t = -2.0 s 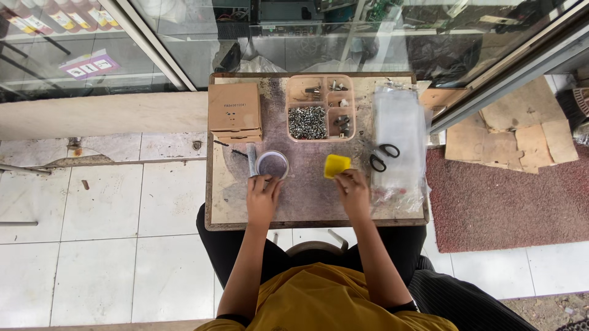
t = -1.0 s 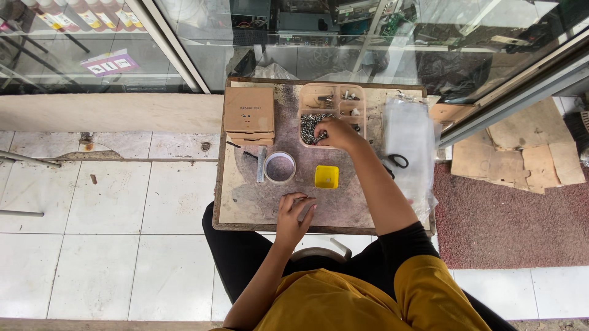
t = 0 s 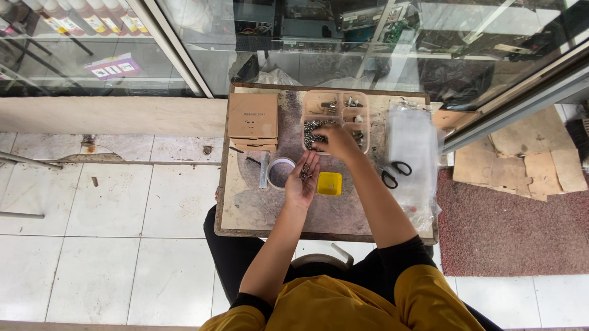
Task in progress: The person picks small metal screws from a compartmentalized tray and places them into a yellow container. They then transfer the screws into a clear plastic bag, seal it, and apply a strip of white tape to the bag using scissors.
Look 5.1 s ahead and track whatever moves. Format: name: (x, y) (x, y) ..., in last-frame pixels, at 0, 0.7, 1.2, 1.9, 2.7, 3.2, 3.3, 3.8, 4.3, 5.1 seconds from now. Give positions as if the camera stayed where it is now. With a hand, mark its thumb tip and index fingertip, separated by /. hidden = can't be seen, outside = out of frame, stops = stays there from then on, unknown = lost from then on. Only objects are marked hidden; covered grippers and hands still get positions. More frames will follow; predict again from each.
handful of small metal screws: (306, 171) (302, 171) (310, 175) (308, 186) (303, 193) stops
left hand: (303, 160)/(309, 151) (295, 161)/(305, 151) (304, 163)/(309, 158) (304, 173)/(311, 165) (298, 182)/(307, 173) (299, 181)/(306, 171) (297, 182)/(304, 169) (298, 196)/(310, 174) (298, 187)/(311, 178) (297, 185)/(310, 174)
right hand: (315, 145)/(312, 135) (316, 139)/(313, 136) (315, 170)/(308, 165) (322, 174)/(319, 159) (309, 187)/(307, 185) (314, 183)/(312, 177) (332, 173)/(330, 169) (321, 180)/(316, 175) (315, 189)/(312, 186) (327, 179)/(325, 176)

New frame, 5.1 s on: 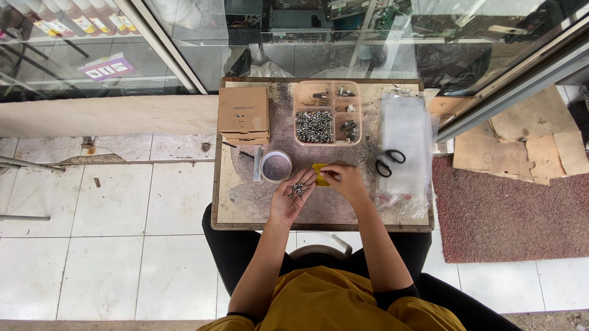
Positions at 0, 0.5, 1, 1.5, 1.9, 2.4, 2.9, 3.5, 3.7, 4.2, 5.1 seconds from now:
left hand: (293, 180)/(306, 169) (292, 179)/(305, 170) (294, 178)/(307, 172) (290, 180)/(303, 173) (291, 180)/(307, 170) (285, 180)/(300, 167) (290, 178)/(308, 170) (289, 179)/(306, 169) (285, 179)/(303, 168) (282, 179)/(302, 164) (280, 179)/(298, 165)
right hand: (323, 173)/(321, 170) (309, 183)/(305, 177) (309, 192)/(307, 183) (306, 188)/(301, 179) (308, 194)/(307, 187) (319, 176)/(315, 172) (303, 189)/(301, 184) (305, 184)/(305, 180) (323, 174)/(324, 169) (300, 192)/(300, 188) (323, 173)/(320, 170)

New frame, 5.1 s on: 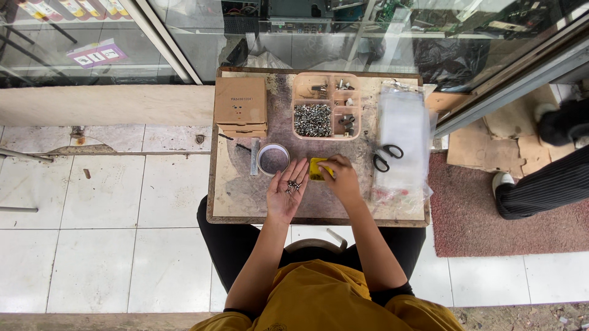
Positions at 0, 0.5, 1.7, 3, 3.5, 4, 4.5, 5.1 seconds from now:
right hand: (321, 167)/(319, 164) (299, 187)/(296, 185) (302, 185)/(302, 183) (302, 184)/(301, 181) (298, 189)/(296, 188) (306, 175)/(304, 172) (300, 187)/(297, 179) (307, 178)/(308, 175)

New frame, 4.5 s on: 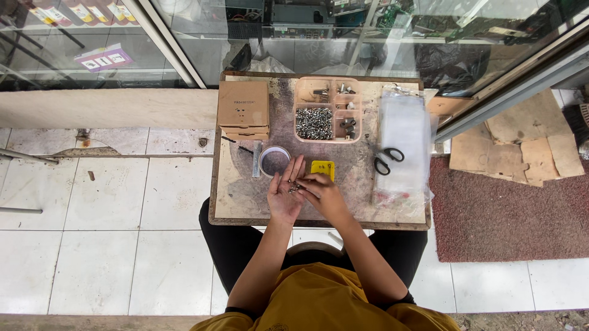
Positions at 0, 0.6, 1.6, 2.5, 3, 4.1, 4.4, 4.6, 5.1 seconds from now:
handful of small metal screws: (294, 187) (294, 185) (299, 183) (294, 185) (296, 189) (318, 178) stops
left hand: (277, 174)/(294, 157) (275, 173)/(296, 156) (278, 168)/(305, 155) (276, 172)/(300, 158) (293, 176)/(299, 161) (268, 191)/(267, 168) (270, 192)/(274, 171) (272, 189)/(279, 171) (281, 175)/(291, 160)
right hand: (300, 189)/(297, 181) (308, 179)/(308, 177) (305, 179)/(306, 177) (297, 189)/(295, 186) (321, 174)/(317, 170) (326, 148)/(317, 161) (310, 138)/(308, 130) (307, 140)/(305, 130) (309, 130)/(305, 124)

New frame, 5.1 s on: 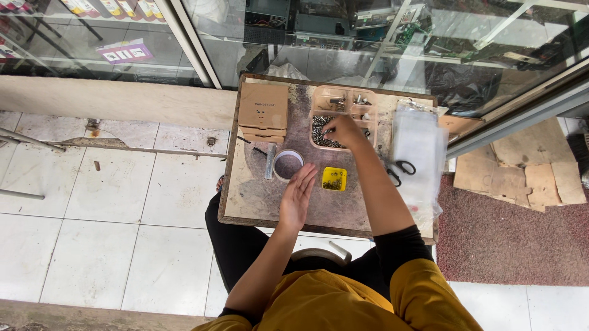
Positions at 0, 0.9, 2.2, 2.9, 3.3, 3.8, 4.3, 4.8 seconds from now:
handful of small metal screws: (327, 131) (312, 178) (313, 187) (308, 190) stops
left hand: (298, 178)/(308, 164) (303, 164)/(315, 150) (305, 172)/(320, 159) (298, 176)/(312, 162) stops
right hand: (325, 137)/(322, 130) (322, 169)/(316, 162) (326, 184)/(323, 181) (364, 164)/(339, 158) (314, 190)/(314, 181) (316, 188)/(318, 183) (337, 178)/(336, 174) (346, 170)/(328, 166)

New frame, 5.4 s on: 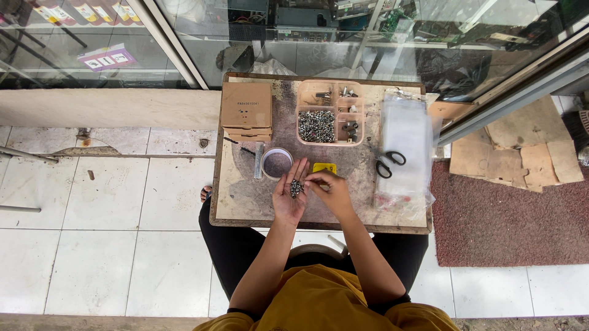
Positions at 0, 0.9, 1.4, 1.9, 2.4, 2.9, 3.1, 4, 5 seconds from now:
right hand: (306, 183)/(306, 178) (308, 180)/(304, 174) (305, 184)/(303, 179) (327, 172)/(327, 169) (303, 195)/(298, 180) (298, 193)/(296, 186) (300, 188)/(298, 182) (360, 159)/(334, 149) (314, 179)/(315, 174)

